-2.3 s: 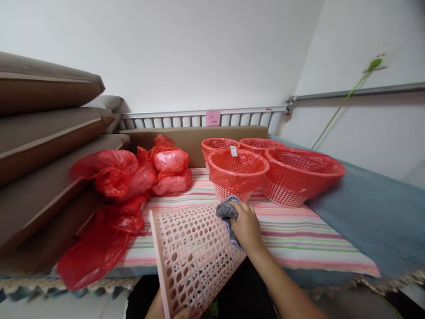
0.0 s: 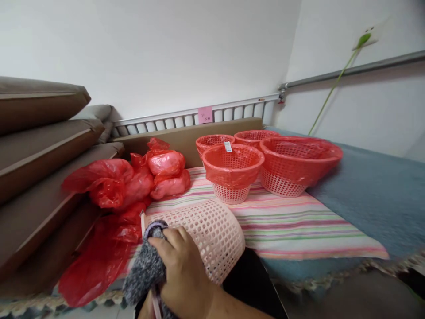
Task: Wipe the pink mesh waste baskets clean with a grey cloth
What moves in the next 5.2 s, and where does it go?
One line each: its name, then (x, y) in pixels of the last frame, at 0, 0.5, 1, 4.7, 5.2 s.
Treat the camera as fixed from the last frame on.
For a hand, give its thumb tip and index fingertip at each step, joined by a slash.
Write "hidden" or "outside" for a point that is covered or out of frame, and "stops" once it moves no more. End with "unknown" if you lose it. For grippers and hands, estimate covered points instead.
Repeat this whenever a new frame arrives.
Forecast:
pink mesh waste basket without liner: hidden (190, 255) (201, 242) (193, 251) (204, 240)
grey cloth: (146, 269) (228, 223) (147, 260) (227, 216) (156, 261)
right hand: (161, 273)/(146, 242) (238, 227)/(228, 209) (160, 264)/(147, 237) (233, 223)/(222, 205) (180, 261)/(165, 235)

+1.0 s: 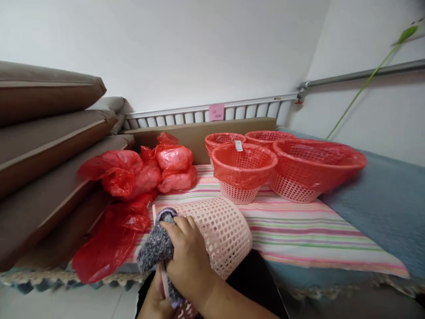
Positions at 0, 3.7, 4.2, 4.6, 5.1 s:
pink mesh waste basket without liner: (209, 237) (201, 246) (212, 236) (210, 236) (207, 236)
grey cloth: (157, 248) (235, 215) (165, 251) (225, 213) (156, 263)
left hand: (188, 286)/(176, 250) (194, 284)/(188, 245) (191, 288)/(185, 261) unknown
right hand: (169, 254)/(157, 227) (241, 223)/(231, 203) (188, 254)/(174, 227) (238, 219)/(228, 201) (175, 265)/(163, 233)

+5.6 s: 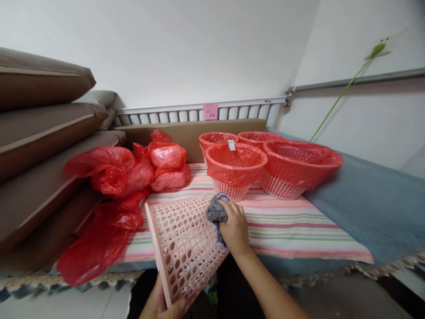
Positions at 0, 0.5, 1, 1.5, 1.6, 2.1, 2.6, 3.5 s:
pink mesh waste basket without liner: (200, 234) (199, 238) (185, 215) (170, 197) (172, 198) (179, 207) (165, 215) (180, 201)
grey cloth: (216, 213) (182, 224) (260, 237) (250, 247) (249, 248) (245, 241) (187, 236) (177, 206)
right hand: (228, 218)/(220, 200) (196, 226)/(184, 207) (259, 231)/(256, 223) (251, 247)/(248, 238) (250, 248)/(248, 240) (244, 244)/(241, 235) (198, 239)/(185, 223) (165, 199)/(166, 196)

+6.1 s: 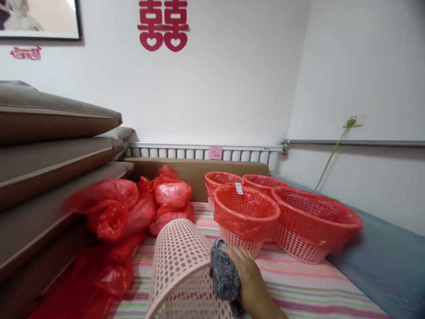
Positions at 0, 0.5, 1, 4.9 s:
pink mesh waste basket without liner: hidden (183, 277) (185, 294) (188, 244)
grey cloth: (224, 273) (188, 310) (225, 288) (191, 278)
right hand: (229, 264)/(217, 250) (201, 289)/(194, 287) (225, 284)/(215, 270) (192, 273)/(192, 257)

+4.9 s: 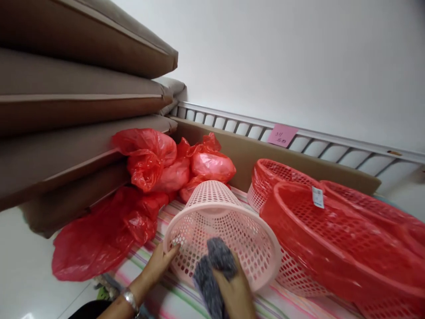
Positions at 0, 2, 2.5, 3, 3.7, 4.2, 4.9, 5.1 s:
pink mesh waste basket without liner: (219, 232) (199, 233) (207, 250) (198, 238) (199, 237) (193, 241) (195, 235) (194, 239)
grey cloth: (214, 270) (186, 233) (183, 264) (188, 232) (186, 234) (173, 250) (186, 231) (172, 249)
left hand: (179, 243)/(182, 241) (157, 239)/(165, 239) (160, 263)/(170, 252) (154, 243)/(161, 236) (156, 250)/(165, 246) (151, 243)/(156, 234) (153, 241)/(157, 229) (152, 241)/(159, 235)
right hand: (216, 266)/(219, 247) (188, 216)/(187, 212) (189, 248)/(188, 240) (191, 218)/(190, 214) (187, 212)/(185, 211) (181, 255)/(178, 243) (188, 215)/(186, 211) (179, 257)/(178, 242)

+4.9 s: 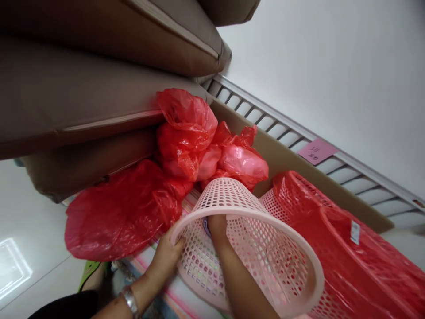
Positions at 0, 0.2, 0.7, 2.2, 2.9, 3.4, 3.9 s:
pink mesh waste basket without liner: (240, 246) (238, 250) (247, 250) (242, 256) (243, 246) (236, 254) (240, 249)
grey cloth: (207, 227) (194, 245) hidden (198, 239) (206, 225) (191, 269) (207, 224)
left hand: (186, 238)/(186, 222) (184, 237)/(188, 229) (189, 252)/(195, 241) (186, 237)/(191, 225) (188, 241)/(190, 227) (189, 244)/(189, 233) (190, 246)/(189, 234)
right hand: (212, 211)/(209, 205) (203, 255)/(200, 238) (211, 211)/(208, 206) (206, 249)/(203, 236) (213, 210)/(210, 203) (204, 278)/(200, 254) (216, 210)/(214, 203)

